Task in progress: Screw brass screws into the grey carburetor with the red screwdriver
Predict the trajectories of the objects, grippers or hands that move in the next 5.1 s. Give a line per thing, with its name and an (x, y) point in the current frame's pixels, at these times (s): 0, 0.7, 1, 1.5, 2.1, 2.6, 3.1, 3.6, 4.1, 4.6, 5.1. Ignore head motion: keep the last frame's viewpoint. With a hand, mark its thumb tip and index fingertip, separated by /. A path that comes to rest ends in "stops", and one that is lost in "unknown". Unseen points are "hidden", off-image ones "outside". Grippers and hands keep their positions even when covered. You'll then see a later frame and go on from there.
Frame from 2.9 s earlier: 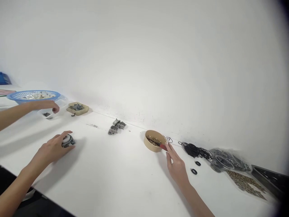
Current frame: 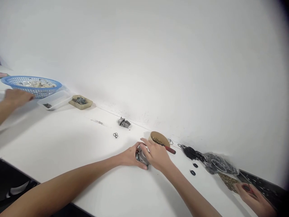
red-handled screwdriver: (165, 147) (185, 145) (181, 155) (183, 156) (191, 157) stops
grey carburetor body: (141, 157) (143, 157) (144, 158) (144, 158) (144, 158) (144, 158) (144, 159) (145, 158) (149, 158) stops
grey metal carburetor cover: (144, 154) (146, 157) (146, 157) (146, 157) (146, 157) (146, 157) (147, 157) (147, 157) stops
brass screw: hidden hidden hidden hidden hidden hidden hidden hidden (147, 147) (144, 150) (142, 157)
left hand: (147, 168)/(147, 148) (147, 170)/(147, 149) (138, 148)/(140, 136) (112, 126)/(110, 127) (134, 130)/(134, 129) (148, 168)/(147, 152) (147, 166)/(147, 152) (147, 167)/(148, 151) (147, 148)/(145, 147) (142, 148)/(145, 154) (140, 155)/(142, 160)
right hand: (144, 144)/(142, 141) (187, 147)/(188, 150) (180, 158)/(181, 158) (179, 159)/(180, 159) (182, 143)/(181, 140) (161, 145)/(157, 143) (164, 146)/(161, 147) (163, 137)/(161, 137) (147, 147)/(148, 148) (154, 148)/(153, 147) (154, 155)/(152, 151)

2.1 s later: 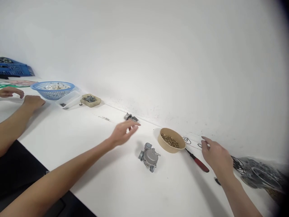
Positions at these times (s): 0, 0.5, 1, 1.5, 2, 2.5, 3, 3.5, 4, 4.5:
brass screw: hidden hidden hidden hidden (150, 145) (147, 148) (145, 155) stops
brass screw: hidden hidden hidden hidden hidden (159, 148) (158, 152) (157, 152) (157, 154) hidden
left hand: (136, 125)/(138, 125) (152, 169)/(152, 150) (152, 167)/(152, 151) (151, 168)/(153, 149) (150, 146)/(149, 145) (144, 146)/(148, 153) (143, 154)/(145, 160) (143, 155)/(146, 159) (143, 155)/(145, 156) (145, 156)/(144, 156)
right hand: (202, 142)/(200, 139) (174, 144)/(169, 141) (177, 145)/(172, 146) (174, 135)/(172, 134) (149, 144)/(151, 146) (159, 147)/(159, 146) (160, 154)/(158, 150) (160, 156)/(157, 152) (160, 161)/(160, 154) (178, 154)/(181, 153)

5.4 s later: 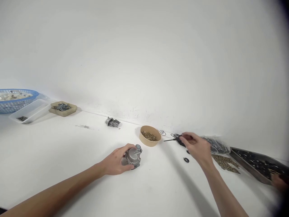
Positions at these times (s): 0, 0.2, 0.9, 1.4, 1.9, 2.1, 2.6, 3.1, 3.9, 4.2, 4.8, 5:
red-handled screwdriver: (180, 139) (180, 130) (159, 141) (149, 142) (149, 134) hidden (149, 135) hidden (144, 139) (144, 137) (148, 138) (144, 140)
grey carburetor body: (132, 157) (133, 157) (135, 163) (135, 162) (134, 163) (134, 163) (135, 163) (134, 163) (134, 163) (134, 164) (133, 157) (133, 158)
grey metal carburetor cover: (134, 155) (134, 155) (136, 162) (136, 162) (135, 162) (135, 162) (135, 162) (135, 163) (135, 163) (135, 164) (133, 156) (133, 157)
left hand: (132, 167)/(136, 150) (135, 169)/(135, 150) (138, 177)/(138, 157) (138, 175)/(138, 157) (138, 174)/(138, 157) (138, 175)/(137, 156) (138, 175)/(137, 157) (137, 177)/(138, 157) (137, 177)/(136, 159) (136, 177)/(137, 158) (136, 167)/(133, 152) (136, 168)/(134, 152)
right hand: (182, 137)/(182, 135) (186, 128)/(186, 127) (163, 144)/(160, 150) (156, 148)/(153, 150) (151, 150)/(144, 136) (150, 150)/(147, 135) (151, 147)/(146, 133) (150, 147)/(146, 133) (151, 150)/(147, 136) (145, 153)/(144, 138) (145, 140)/(141, 132) (149, 145)/(146, 132)

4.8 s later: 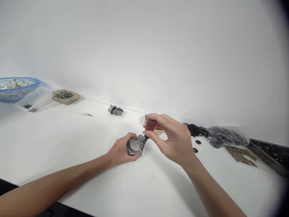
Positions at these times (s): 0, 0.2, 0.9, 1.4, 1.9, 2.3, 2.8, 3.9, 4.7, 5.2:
red-handled screwdriver: (148, 134) (149, 136) (156, 126) (169, 124) (164, 147) stops
grey metal carburetor cover: (136, 145) (136, 146) (137, 146) (139, 147) (138, 148) stops
left hand: (139, 156)/(136, 140) (139, 157)/(137, 141) (140, 161)/(137, 135) (135, 158)/(137, 143) (132, 156)/(139, 142) (135, 160)/(140, 146) (136, 157)/(139, 144) (135, 157)/(136, 142) (135, 161)/(138, 144) (134, 159)/(137, 143)
right hand: (148, 130)/(144, 120) (153, 135)/(151, 120) (157, 124)/(164, 110) (173, 122)/(190, 118) (169, 146)/(171, 144) (168, 145)/(171, 145) (167, 147)/(170, 146) (169, 147)/(170, 145) (171, 145)/(168, 144) (172, 146)/(168, 144)

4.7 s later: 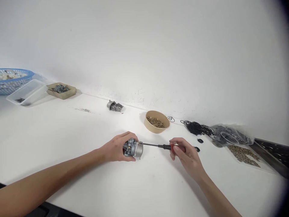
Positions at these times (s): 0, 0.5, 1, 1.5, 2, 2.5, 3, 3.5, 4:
red-handled screwdriver: (166, 146) (164, 147) (165, 147) (165, 149) (167, 153) (165, 149) (158, 140) stops
grey carburetor body: (131, 148) (130, 148) (131, 148) (131, 148) (130, 149) (130, 147) (133, 150) (147, 162) (217, 141)
grey metal carburetor cover: (139, 149) (138, 149) (138, 149) (138, 149) (138, 153) (137, 149) (140, 149) (154, 164) (223, 142)
left hand: (134, 161)/(138, 143) (133, 159)/(137, 142) (134, 158)/(137, 142) (133, 157)/(137, 142) (134, 163)/(134, 145) (134, 158)/(135, 142) (134, 155)/(140, 144) (146, 166)/(154, 162) (136, 150)/(136, 151)
right hand: (174, 145)/(170, 143) (175, 146)/(170, 144) (175, 144)/(172, 146) (173, 145)/(172, 152) (173, 157)/(171, 153) (173, 149)/(172, 150) (164, 145)/(163, 137) (143, 174)/(149, 146) (207, 142)/(225, 133)

